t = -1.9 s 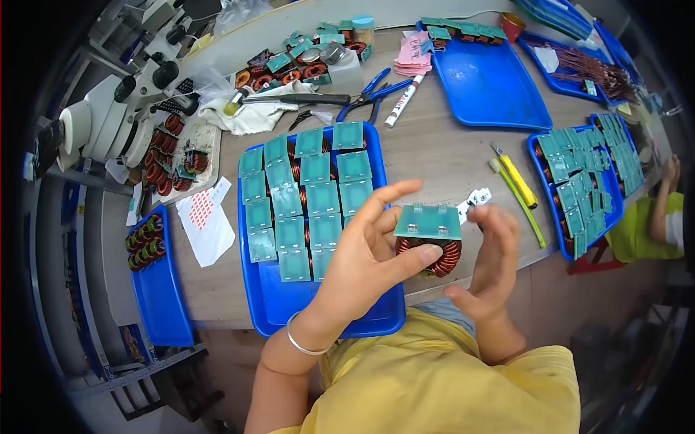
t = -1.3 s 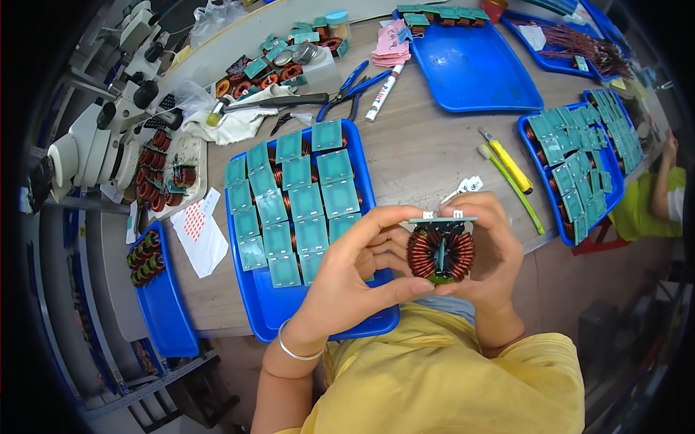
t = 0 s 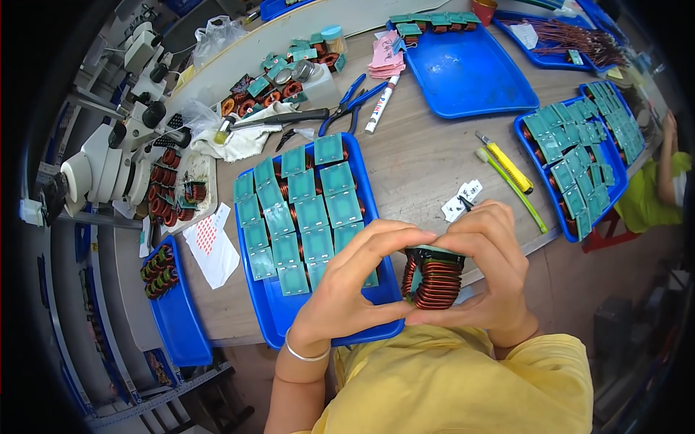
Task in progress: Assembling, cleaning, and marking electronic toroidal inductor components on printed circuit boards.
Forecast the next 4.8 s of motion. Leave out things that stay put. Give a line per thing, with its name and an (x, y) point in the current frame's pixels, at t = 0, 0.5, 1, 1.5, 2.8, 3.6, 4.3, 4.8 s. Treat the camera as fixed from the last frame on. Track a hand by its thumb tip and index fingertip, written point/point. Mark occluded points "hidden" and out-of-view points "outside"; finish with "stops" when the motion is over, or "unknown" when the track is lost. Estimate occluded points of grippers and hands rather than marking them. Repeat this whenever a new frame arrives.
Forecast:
copper toroidal inductor on green circuit board: (433, 275) (363, 204) (390, 230) (402, 241) (424, 244) (419, 238) (396, 206) (390, 198)
black tweezers: (467, 204) (467, 204) (469, 214) (474, 215) (477, 198) (491, 197) (468, 213) (468, 213)
green toothbrush: (513, 189) (513, 189) (513, 189) (513, 189) (513, 189) (513, 189) (507, 180) (493, 176)
left hand: (416, 305)/(427, 234) (385, 238)/(338, 179) (402, 267)/(358, 196) (410, 284)/(378, 208) (420, 284)/(401, 211) (418, 277)/(393, 214) (405, 238)/(366, 189) (404, 229)/(363, 181)
right hand: (409, 309)/(440, 249) (502, 206)/(510, 185) (488, 231)/(493, 218) (492, 227)/(496, 217) (518, 226)/(504, 192) (496, 218)/(499, 197) (523, 198)/(529, 192) (518, 197)/(513, 183)

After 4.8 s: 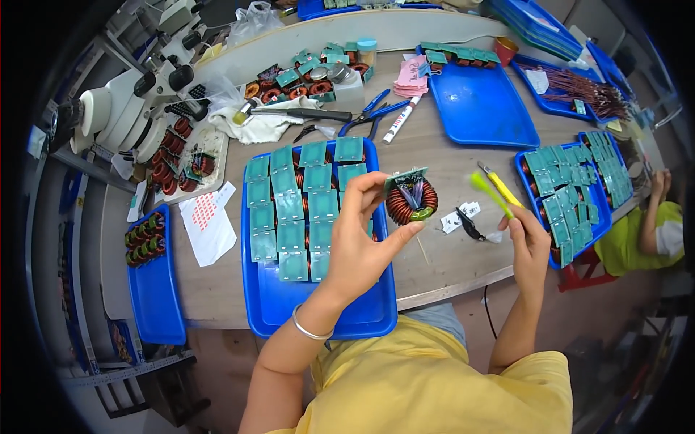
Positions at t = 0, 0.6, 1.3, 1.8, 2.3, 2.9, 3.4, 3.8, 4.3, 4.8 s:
copper toroidal inductor on green circuit board: (410, 197) (406, 196) (364, 197) (377, 208) (394, 220) (381, 223) (387, 222) (379, 220) (385, 221) (397, 242)
green toothbrush: (495, 197) (492, 172) (433, 167) (408, 256) (416, 182) (412, 184) (417, 184) (438, 212) (394, 223) (410, 174)
left hand: (418, 228)/(390, 178) (410, 220)/(392, 180) (370, 223)/(344, 188) (379, 232)/(361, 200) (393, 251)/(356, 193) (381, 240)/(368, 206) (399, 250)/(377, 200) (383, 236)/(360, 201) (393, 241)/(370, 208) (405, 275)/(389, 217)
right hand: (514, 219)/(511, 206) (504, 196)/(505, 191) (471, 190)/(471, 183) (452, 264)/(442, 260) (408, 233)/(405, 183) (390, 246)/(393, 195) (408, 230)/(400, 189) (474, 210)/(475, 207) (438, 245)/(439, 237) (413, 284)/(426, 203)

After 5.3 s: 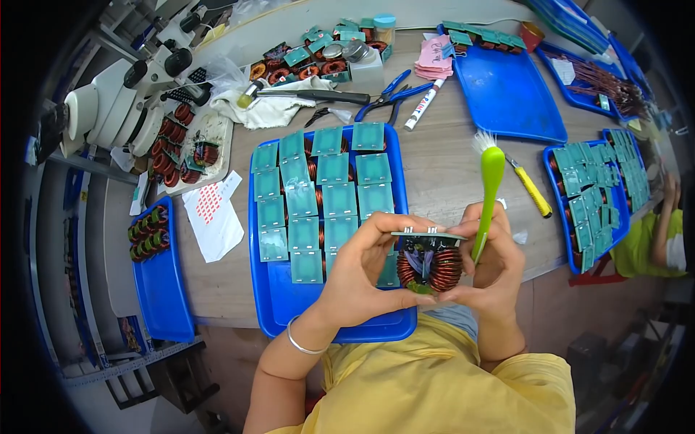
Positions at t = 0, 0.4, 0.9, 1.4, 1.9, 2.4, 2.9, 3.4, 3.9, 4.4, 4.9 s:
copper toroidal inductor on green circuit board: (429, 261) (433, 267) (431, 267) (411, 243) (396, 226) (418, 249) (427, 249) (424, 238) (431, 235) (438, 245) (425, 242)
green toothbrush: (488, 206) (497, 214) (474, 212) (466, 246) (492, 186) (443, 195) (469, 177) (469, 167) (462, 178) (458, 195) (408, 205)
left hand: (428, 302)/(422, 228) (432, 311)/(427, 237) (433, 315)/(428, 232) (425, 270)/(404, 219) (415, 253)/(385, 204) (426, 288)/(413, 215) (422, 284)/(409, 216) (419, 277)/(400, 203) (425, 274)/(408, 202) (423, 277)/(421, 205) (428, 273)/(418, 206)
right hand: (429, 299)/(451, 229) (432, 306)/(457, 234) (424, 305)/(452, 235) (467, 273)/(474, 245) (508, 212)/(504, 215) (426, 283)/(439, 211) (428, 290)/(445, 207) (425, 276)/(442, 197) (426, 266)/(450, 203) (427, 276)/(461, 217) (421, 269)/(444, 211)

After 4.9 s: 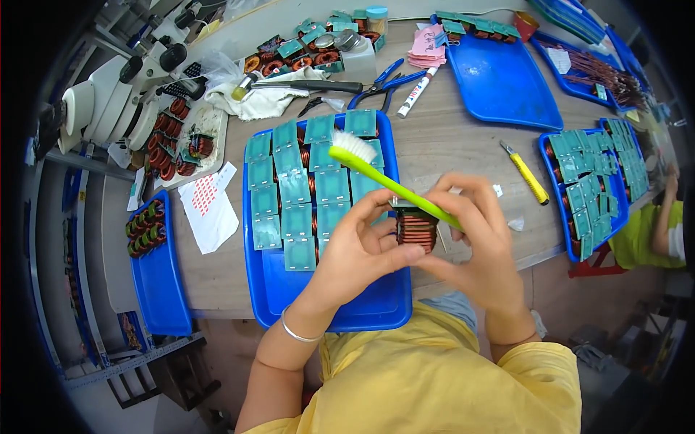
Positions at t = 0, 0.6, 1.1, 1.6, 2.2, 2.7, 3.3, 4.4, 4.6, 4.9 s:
copper toroidal inductor on green circuit board: (416, 226) (393, 202) (472, 243) (631, 191) (606, 175) hidden hidden hidden hidden hidden
copper toroidal inductor on green circuit board: (377, 256) (377, 256) (377, 256) (377, 256) (377, 256) (377, 256) (365, 283) (357, 181) (363, 177) (368, 189)
green toothbrush: (400, 190) (477, 142) (464, 154) stops
left hand: (420, 257)/(409, 190) (401, 226)/(370, 160) (433, 275)/(432, 195) (385, 238)/(393, 191) (365, 269)/(374, 220) (360, 273)/(377, 235) (350, 291)/(359, 268) (365, 206)/(352, 160) (368, 207)/(345, 154) (377, 219)/(350, 151)
right hand: (413, 253)/(434, 192) (499, 156)/(500, 151) (474, 274)/(471, 221) (625, 186)/(637, 186) (603, 174)/(607, 167) (458, 261)/(456, 259) (459, 256)/(458, 256) (417, 208)/(427, 151) (380, 217)/(384, 138) (384, 221)/(385, 167)

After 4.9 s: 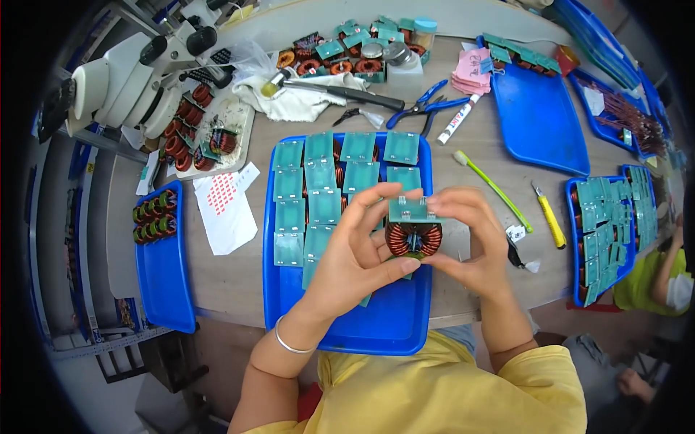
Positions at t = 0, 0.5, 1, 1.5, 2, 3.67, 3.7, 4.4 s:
copper toroidal inductor on green circuit board: (414, 229) (423, 238) (425, 243) (429, 251) (430, 250) (417, 245) (415, 245) (430, 266)
left hand: (418, 261)/(399, 184) (419, 266)/(415, 197) (422, 282)/(411, 204) (423, 295)/(413, 215) (423, 288)/(420, 208) (423, 287)/(408, 214) (422, 286)/(402, 211) (427, 304)/(408, 237)
right hand: (421, 259)/(433, 207) (421, 265)/(446, 209) (422, 275)/(445, 212) (425, 282)/(449, 218) (426, 282)/(453, 219) (431, 299)/(456, 209) (433, 300)/(460, 205) (432, 294)/(452, 227)

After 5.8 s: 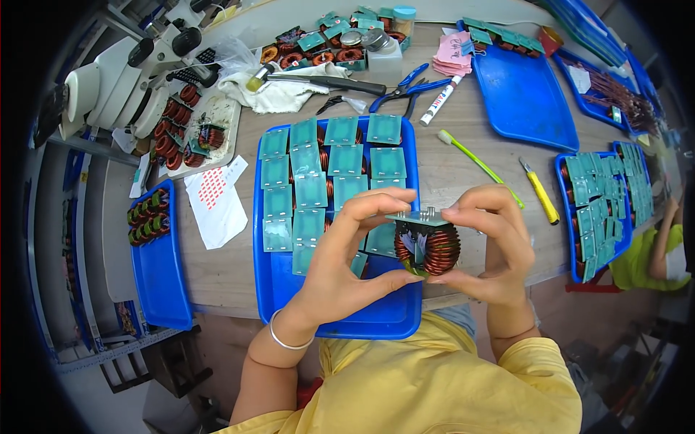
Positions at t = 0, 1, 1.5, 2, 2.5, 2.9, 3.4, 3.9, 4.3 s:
copper toroidal inductor on green circuit board: (426, 244) (411, 243) (421, 245) (431, 258) (432, 262) (429, 250) (451, 259) (636, 231) hidden
left hand: (415, 281)/(402, 201) (402, 257)/(402, 205) (385, 230)/(428, 213) (392, 241)/(433, 235) (396, 240)/(434, 228) (392, 234)/(433, 216) (424, 266)/(426, 209) (328, 290)/(337, 250) (339, 278)/(344, 253)
right hand: (428, 277)/(446, 214) (414, 275)/(430, 200) (420, 277)/(441, 214) (426, 294)/(457, 226) (425, 299)/(460, 231) (427, 283)/(458, 223) (443, 291)/(458, 209) (630, 227)/(646, 223) (627, 234)/(634, 223)

